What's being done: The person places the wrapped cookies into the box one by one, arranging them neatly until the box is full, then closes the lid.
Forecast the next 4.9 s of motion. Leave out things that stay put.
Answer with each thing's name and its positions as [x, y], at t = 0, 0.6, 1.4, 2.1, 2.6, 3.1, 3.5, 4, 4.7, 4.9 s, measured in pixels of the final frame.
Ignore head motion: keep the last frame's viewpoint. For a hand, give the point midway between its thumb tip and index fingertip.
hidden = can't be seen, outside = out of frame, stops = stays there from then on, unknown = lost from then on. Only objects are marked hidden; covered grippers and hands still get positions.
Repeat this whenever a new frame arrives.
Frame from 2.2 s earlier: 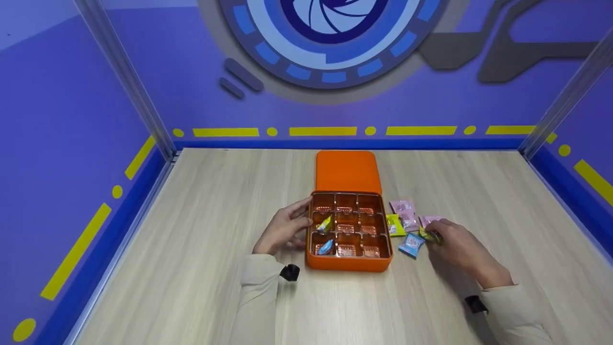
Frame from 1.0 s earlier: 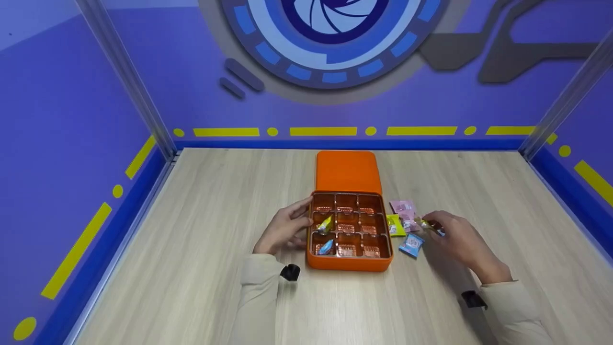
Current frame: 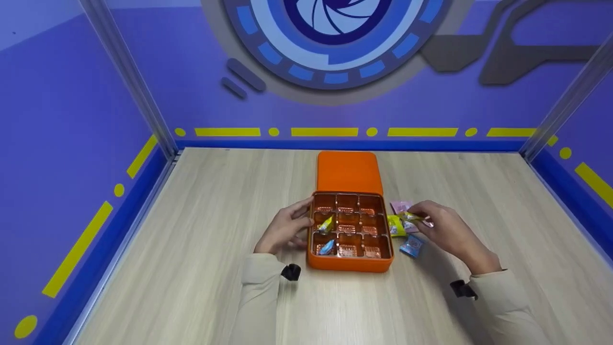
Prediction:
yellow wrapped cookie: [411, 218] [401, 214] [389, 211] [373, 218] [364, 219] [359, 219] [354, 219] [351, 221] stops
right hand: [414, 223] [404, 221] [393, 218] [377, 223] [370, 223] [363, 222] [357, 222] [354, 224] stops

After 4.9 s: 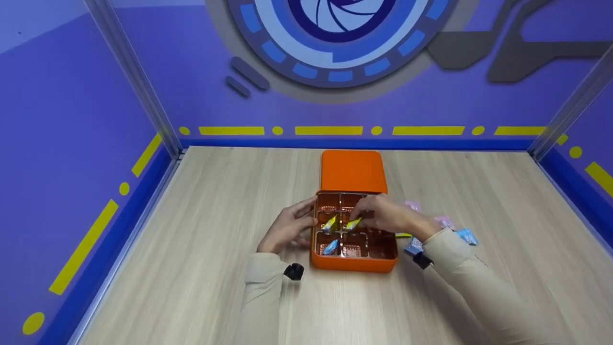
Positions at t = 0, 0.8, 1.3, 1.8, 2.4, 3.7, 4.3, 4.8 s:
right hand: [357, 225] [359, 225] [364, 224] [373, 223] [386, 222] [400, 230] [400, 233] [399, 228]

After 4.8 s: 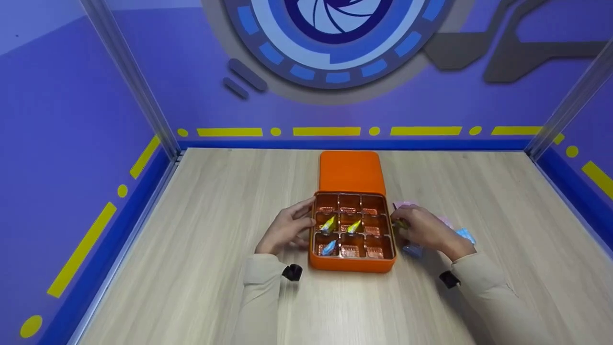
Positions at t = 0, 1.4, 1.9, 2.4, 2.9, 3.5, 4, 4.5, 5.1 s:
yellow wrapped cookie: [398, 225] [411, 220] [416, 224] [413, 220] [407, 218] [405, 218] [396, 219] [387, 220] [381, 223]
right hand: [397, 229] [412, 226] [416, 231] [417, 227] [411, 223] [409, 221] [402, 223] [390, 224] [384, 227]

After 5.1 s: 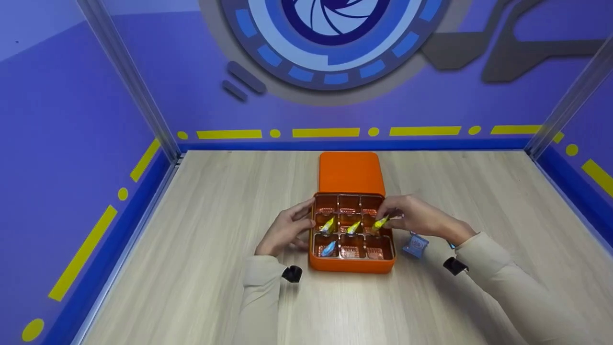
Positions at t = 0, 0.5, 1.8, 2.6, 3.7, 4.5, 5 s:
right hand: [383, 228] [380, 230] [378, 229] [391, 227] [413, 221] stops

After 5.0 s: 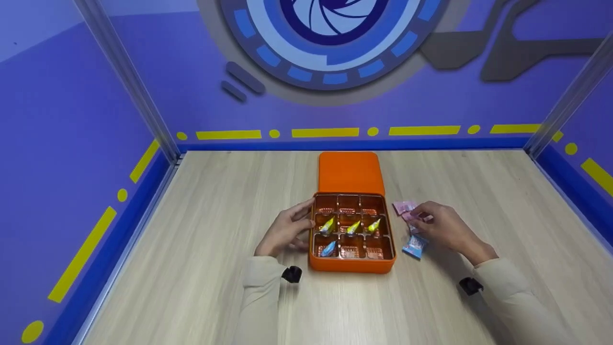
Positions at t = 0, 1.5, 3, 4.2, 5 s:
pink wrapped cookie: [414, 221] [411, 220] [416, 216] [400, 217] [382, 214]
right hand: [413, 225] [410, 227] [417, 220] [407, 223] [388, 219]

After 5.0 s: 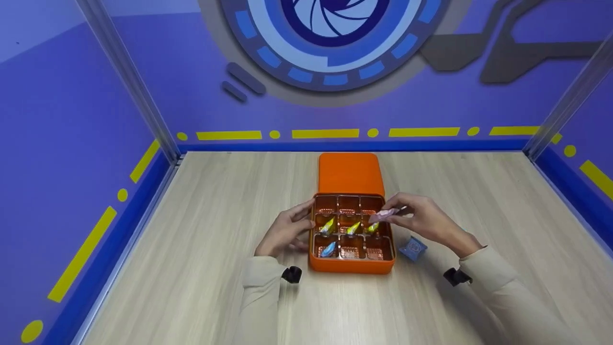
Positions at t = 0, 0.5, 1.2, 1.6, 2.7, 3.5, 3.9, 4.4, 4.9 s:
pink wrapped cookie: [382, 215] [371, 209] [358, 207] [348, 200] [331, 201] [326, 203] stops
right hand: [388, 220] [377, 214] [364, 211] [353, 204] [334, 203] [332, 205] [330, 205] [330, 206] [335, 206]

